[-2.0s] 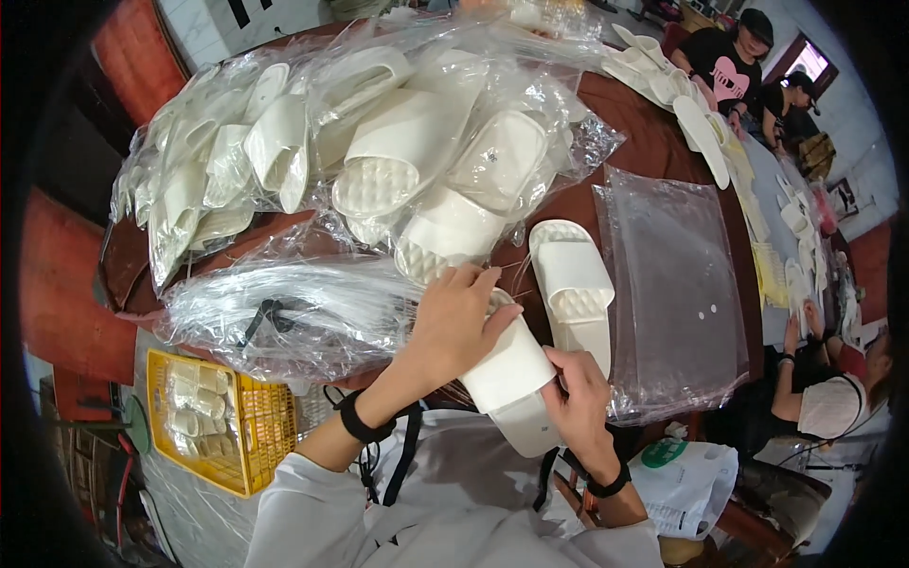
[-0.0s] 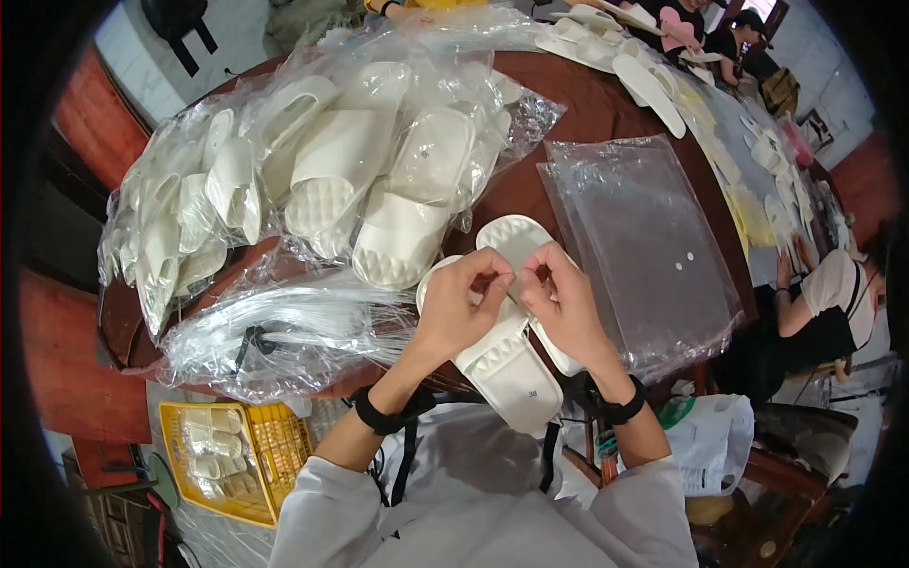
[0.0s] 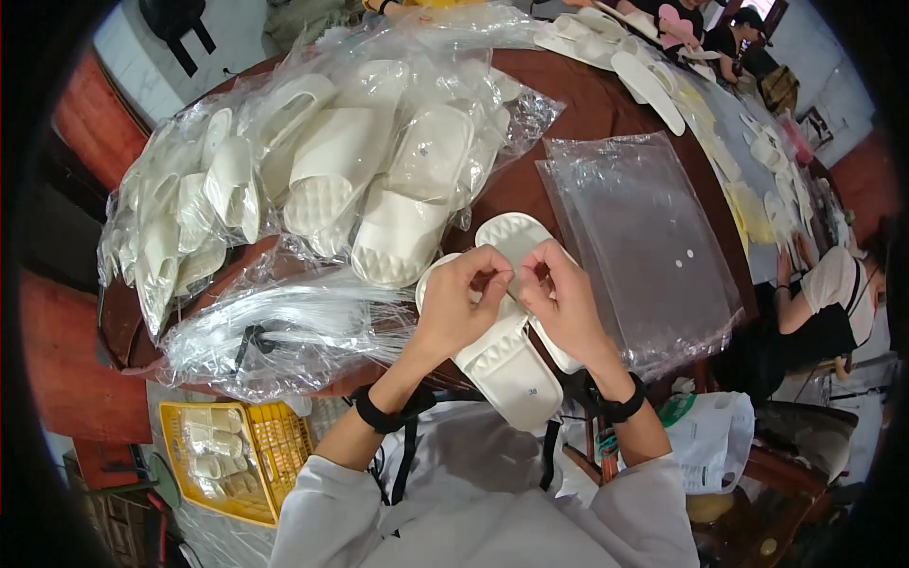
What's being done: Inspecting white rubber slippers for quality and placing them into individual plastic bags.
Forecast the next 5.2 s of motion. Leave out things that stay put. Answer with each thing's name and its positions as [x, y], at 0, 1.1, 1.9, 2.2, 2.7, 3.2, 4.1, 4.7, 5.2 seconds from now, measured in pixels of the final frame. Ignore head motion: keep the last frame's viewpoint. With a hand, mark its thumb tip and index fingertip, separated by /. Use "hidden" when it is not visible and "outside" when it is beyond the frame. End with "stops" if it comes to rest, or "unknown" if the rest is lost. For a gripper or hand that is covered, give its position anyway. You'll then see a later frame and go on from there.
white rubber slipper: [496, 354] [581, 324] [694, 224] [708, 235] [708, 235] [708, 235] [708, 235] hidden hidden
white rubber slipper: [531, 281] [638, 231] [727, 215] [750, 230] [750, 230] [750, 230] hidden hidden hidden
white rubber slipper: [341, 153] [341, 153] [341, 153] [341, 153] [366, 151] [396, 184] [319, 201] [275, 221] [417, 257]
white rubber slipper: hidden hidden hidden hidden hidden hidden hidden [362, 194] [309, 218]
clear plastic bag: [344, 143] [344, 143] [344, 143] [344, 143] [363, 144] [376, 180] [297, 158] [292, 121] [177, 45]
left hand: [504, 277]/[504, 277] [406, 270]/[383, 235] [610, 366]/[630, 330] [501, 277]/[476, 237] [350, 183]/[360, 182] [357, 240]/[368, 218] [239, 67]/[270, 51] [154, 35]/[188, 7] unknown
right hand: [522, 276]/[527, 268] [609, 293]/[624, 282] [715, 210]/[718, 203] [625, 259]/[621, 244] [524, 319]/[515, 304] [523, 321]/[515, 307] [479, 321]/[483, 274] [476, 317]/[494, 271] [395, 311]/[409, 261]

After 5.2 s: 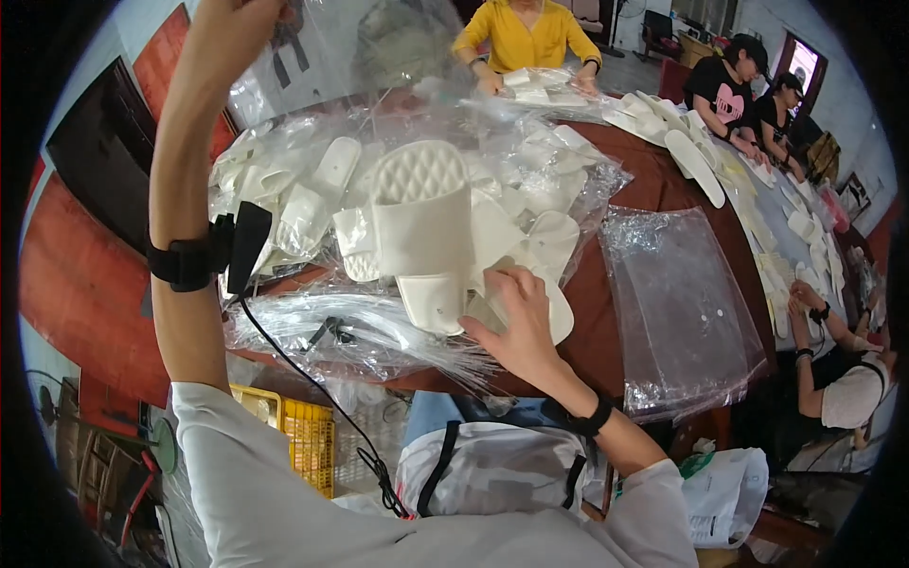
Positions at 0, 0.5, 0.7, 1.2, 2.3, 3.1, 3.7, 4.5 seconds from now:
white rubber slipper: [490, 241] [490, 241] [490, 241] [490, 241] [490, 241] [490, 241] [490, 241] [434, 243]
clear plastic bag: [348, 64] [423, 66] [529, 230] [614, 334] [683, 330] [682, 314] [665, 305] [665, 305]
right hand: [473, 318]/[493, 281] [574, 309]/[590, 278] [671, 330]/[678, 309] [702, 296]/[683, 288] [758, 344]/[749, 360] [745, 329]/[767, 315] [738, 326]/[750, 309] [484, 298]/[492, 294]

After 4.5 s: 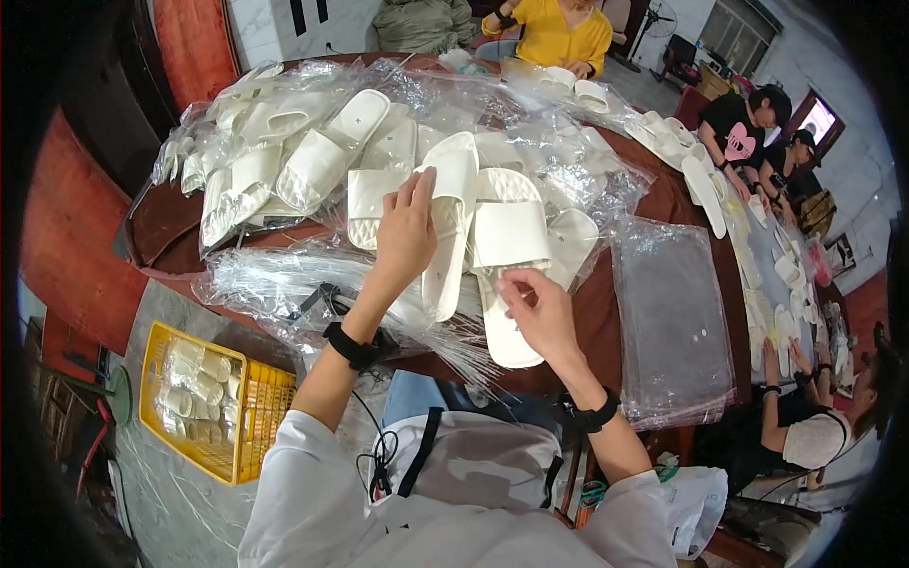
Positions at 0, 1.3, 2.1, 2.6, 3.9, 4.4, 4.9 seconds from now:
white rubber slipper: [447, 217] [495, 229] stops
thin clear plastic tie: hidden [548, 312] [544, 314] [545, 310] [530, 321] [522, 328] [532, 313]
left hand: [425, 212]/[429, 170] [532, 305]/[540, 301] [520, 318]/[540, 306] [490, 274]/[511, 267] [510, 320]/[522, 315] [508, 325]/[519, 321] [436, 267]/[453, 241]
right hand: [502, 285]/[507, 281] [551, 321]/[556, 315] [541, 320]/[548, 320] [545, 317]/[554, 314] [530, 328]/[538, 328] [522, 330]/[531, 328] [542, 330]/[550, 329]

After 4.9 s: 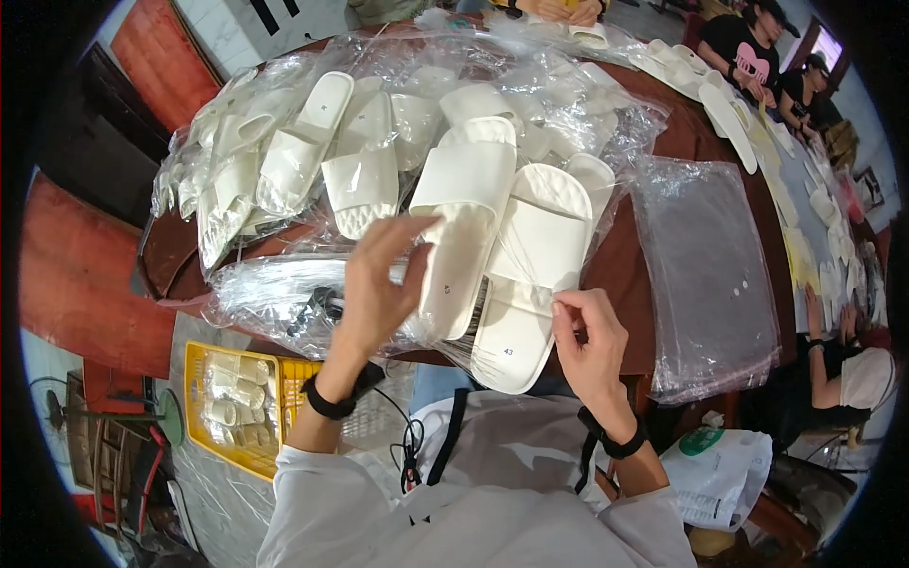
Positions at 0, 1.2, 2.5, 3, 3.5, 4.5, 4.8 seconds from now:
white rubber slipper: [533, 273] [688, 246] [782, 254] stops
white rubber slipper: [463, 216] [579, 237] [745, 241] [751, 247] stops
clear plastic bag: [594, 185] [594, 185] [594, 185] [594, 185] [549, 206] [440, 126] [350, 76]
white rubber slipper: [592, 185] [592, 185] [592, 185] [592, 185] [546, 210] [427, 178] [433, 247]
left hand: [421, 253]/[433, 221] [503, 267]/[503, 162] [621, 421]/[662, 361] [481, 276]/[475, 242] [463, 256]/[485, 276] outside outside
right hand: [554, 306]/[563, 304] [600, 272]/[634, 254] [740, 244]/[749, 233] [591, 226]/[598, 231] [606, 193]/[598, 195] [568, 289]/[555, 287] [563, 298]/[550, 292]

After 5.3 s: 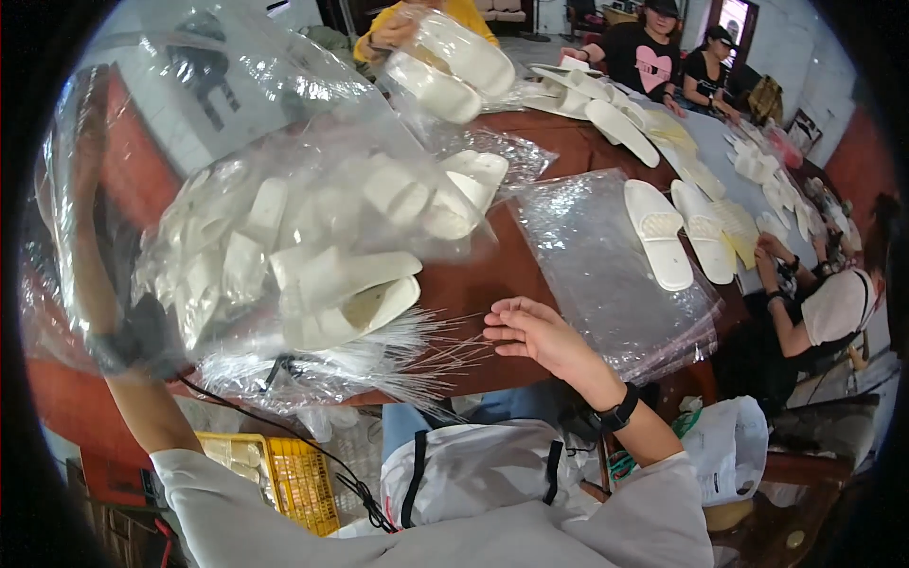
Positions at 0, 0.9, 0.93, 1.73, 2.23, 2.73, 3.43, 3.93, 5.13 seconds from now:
white rubber slipper: [703, 230] [703, 230] [703, 230] [703, 230] [703, 230] [703, 230] [707, 224] [696, 223] [677, 226]
white rubber slipper: [658, 231] [658, 231] [658, 231] [658, 231] [658, 231] [652, 232] [690, 225] [665, 238] [651, 241]
clear plastic bag: [256, 185] [547, 298] [549, 299] [566, 292] [570, 290] [585, 283] [610, 271] [588, 266] [588, 266]
left hand: [109, 201]/[118, 178] [482, 203]/[484, 202] [485, 202]/[489, 200] [481, 237]/[468, 249] [482, 215]/[468, 216] [479, 222]/[469, 203] [520, 185]/[519, 177] [464, 157]/[467, 147] [343, 353]/[326, 348]
right hand: [503, 311]/[491, 309] [675, 317]/[663, 309] [670, 316]/[661, 309] [572, 428]/[597, 419] [630, 370]/[637, 366] [641, 214]/[646, 225] [710, 202]/[712, 213] [664, 242]/[666, 248] [379, 309]/[392, 295]

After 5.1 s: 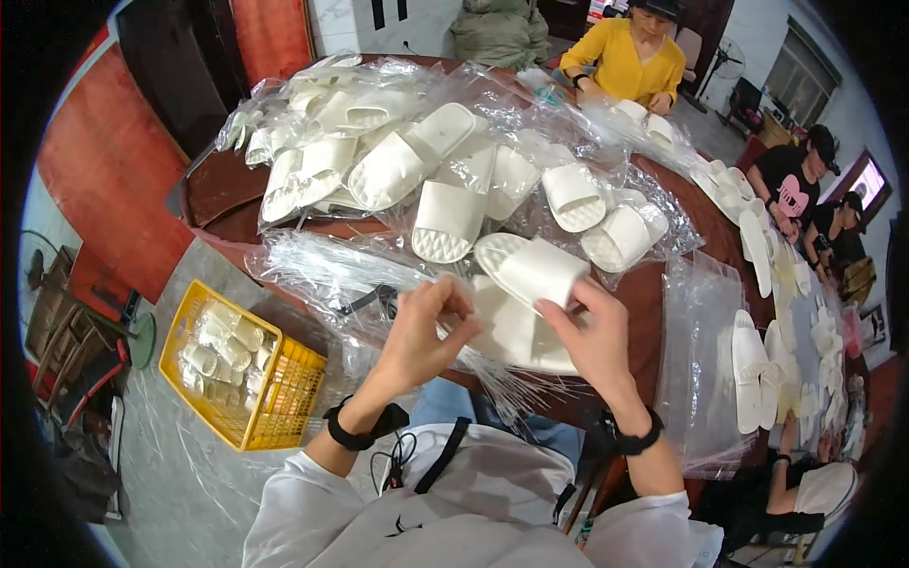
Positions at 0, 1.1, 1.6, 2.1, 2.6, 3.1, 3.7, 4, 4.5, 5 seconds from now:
white rubber slipper: [543, 277] [633, 358] [627, 371] [627, 371] [627, 371] [627, 371] [627, 371] [627, 371] [630, 362] [751, 314]
white rubber slipper: [518, 334] [569, 377] [578, 391] [578, 391] [578, 391] [578, 391] [578, 391] [578, 391] [584, 382] [755, 384]
thin clear plastic tie: hidden hidden [594, 311] [620, 320] [615, 325] [620, 323] [623, 333] [624, 327] hidden hidden
left hand: [475, 324]/[462, 311] [559, 309]/[558, 284] [583, 324]/[576, 315] [602, 324]/[607, 320] [597, 329]/[601, 328] [596, 324]/[599, 323] [612, 330]/[615, 328] [608, 327]/[613, 317] [582, 304]/[593, 280] [637, 385]/[648, 354]
right hand: [541, 304]/[556, 298] [621, 384]/[636, 377] [625, 353]/[632, 346] [629, 329]/[634, 323] [620, 334]/[629, 329] [636, 334]/[642, 328] [626, 345]/[632, 339] [640, 344]/[650, 340] [599, 371]/[612, 376] [772, 379]/[766, 382]

